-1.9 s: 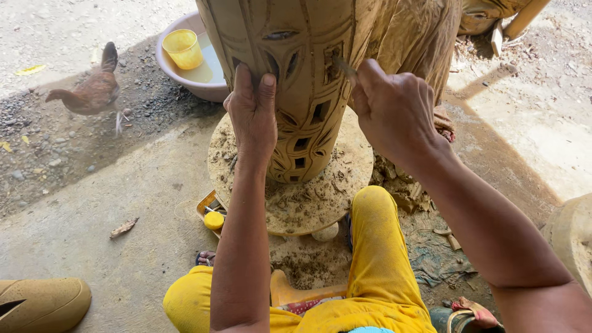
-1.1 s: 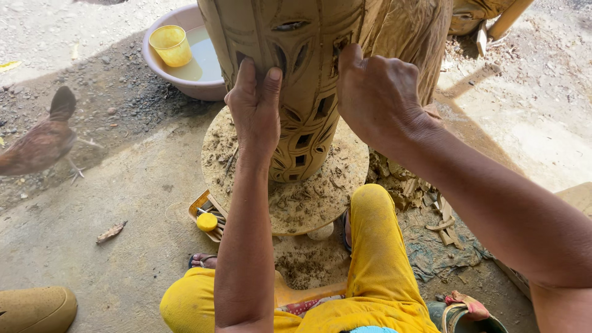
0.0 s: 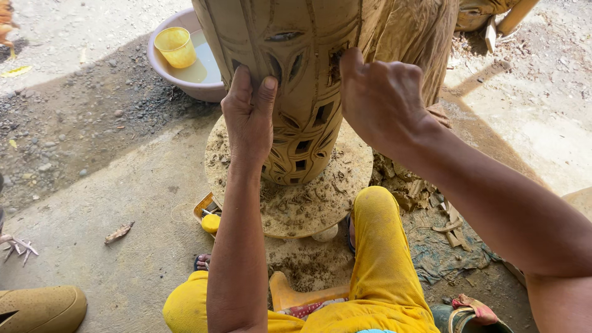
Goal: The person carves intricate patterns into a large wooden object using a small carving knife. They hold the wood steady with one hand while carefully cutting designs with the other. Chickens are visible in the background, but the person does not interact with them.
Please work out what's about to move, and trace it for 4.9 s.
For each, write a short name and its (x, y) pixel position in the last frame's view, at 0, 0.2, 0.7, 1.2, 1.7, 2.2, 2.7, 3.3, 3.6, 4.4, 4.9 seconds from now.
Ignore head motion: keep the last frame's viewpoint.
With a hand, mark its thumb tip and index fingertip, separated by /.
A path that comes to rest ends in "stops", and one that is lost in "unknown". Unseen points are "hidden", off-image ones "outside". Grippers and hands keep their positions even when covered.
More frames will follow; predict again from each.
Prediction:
small carving knife: hidden (343, 72) (344, 90) (340, 68) (354, 60) (351, 71) (347, 69) (338, 74) (343, 104) (325, 97) (333, 82)
left hand: (273, 76)/(270, 82) (274, 78)/(271, 79) (259, 77)/(253, 84) (276, 74)/(263, 90) (294, 72)/(280, 85) (286, 78)/(274, 92) (288, 77)/(273, 95) (279, 77)/(267, 91) (267, 83)/(259, 79) (256, 86)/(252, 71) (263, 77)/(260, 71)
right hand: (351, 77)/(360, 84) (350, 85)/(361, 96) (351, 92)/(350, 109) (342, 74)/(349, 90) (350, 72)/(361, 82) (354, 82)/(360, 90) (347, 84)/(352, 95) (342, 81)/(347, 93) (349, 107)/(336, 119) (324, 89)/(323, 114) (344, 100)/(351, 108)

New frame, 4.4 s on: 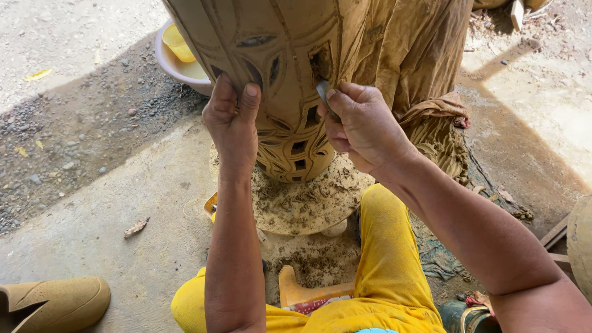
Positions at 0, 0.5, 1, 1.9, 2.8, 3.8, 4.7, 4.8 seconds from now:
small carving knife: (326, 94) (335, 78) (349, 64) (354, 48) (323, 87) (362, 62) (357, 54) (357, 53)
left hand: (254, 86)/(251, 70) (261, 77)/(258, 69) (289, 74)/(282, 76) (290, 76)/(280, 90) (260, 90)/(254, 74) (303, 84)/(272, 78) (307, 77)/(282, 66) (305, 77)/(280, 66)
right hand: (324, 86)/(324, 112) (347, 95)/(355, 104) (346, 78)/(355, 86) (343, 69)/(347, 80) (328, 92)/(325, 114) (377, 71)/(382, 83) (372, 70)/(382, 78) (369, 69)/(380, 76)

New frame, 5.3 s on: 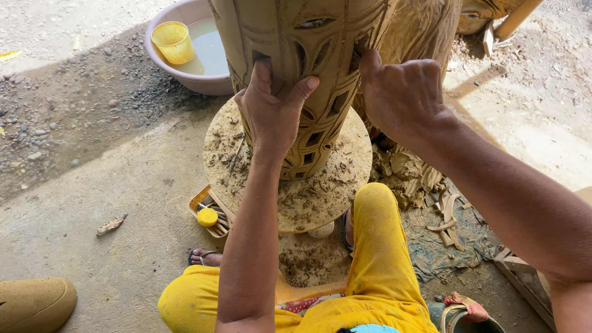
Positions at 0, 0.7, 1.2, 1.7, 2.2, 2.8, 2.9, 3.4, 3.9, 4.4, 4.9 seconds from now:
small carving knife: (358, 54) (372, 67) (340, 109) (330, 83) (355, 74) (342, 93) (339, 89) (343, 78) (356, 58) (351, 48) (354, 51)
left hand: (320, 79)/(288, 76) (314, 72)/(278, 71) (284, 80)/(253, 71) (289, 79)/(259, 67) (309, 80)/(280, 65) (282, 84)/(260, 68) (279, 85)/(255, 61) (289, 90)/(244, 51) (301, 88)/(271, 68) (306, 86)/(277, 69) (310, 86)/(285, 66)
right hand: (371, 68)/(376, 74) (373, 73)/(381, 86) (354, 125)/(343, 133) (349, 99)/(351, 83) (377, 94)/(381, 70) (355, 95)/(347, 114) (347, 89)/(339, 108) (352, 91)/(360, 96) (372, 67)/(378, 79) (363, 60)/(376, 59) (365, 64)/(377, 65)

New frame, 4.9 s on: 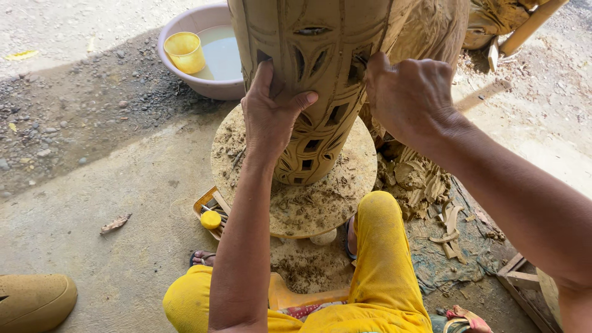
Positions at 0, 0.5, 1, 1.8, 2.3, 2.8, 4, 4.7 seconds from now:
small carving knife: (363, 61) (365, 70) (357, 74) (343, 81) (338, 76) (345, 92) (352, 88) (317, 155)
left hand: (319, 93)/(295, 74) (319, 96)/(293, 70) (316, 99)/(290, 78) (268, 90)/(255, 63) (274, 94)/(262, 67) (271, 91)/(258, 62) (279, 89)/(267, 62) (274, 118)/(282, 112)
right hand: (373, 74)/(385, 75) (367, 86)/(382, 88) (355, 118)/(366, 132) (359, 93)/(356, 91) (354, 78)/(351, 74) (359, 103)/(357, 100) (364, 93)/(355, 101) (332, 166)/(334, 172)

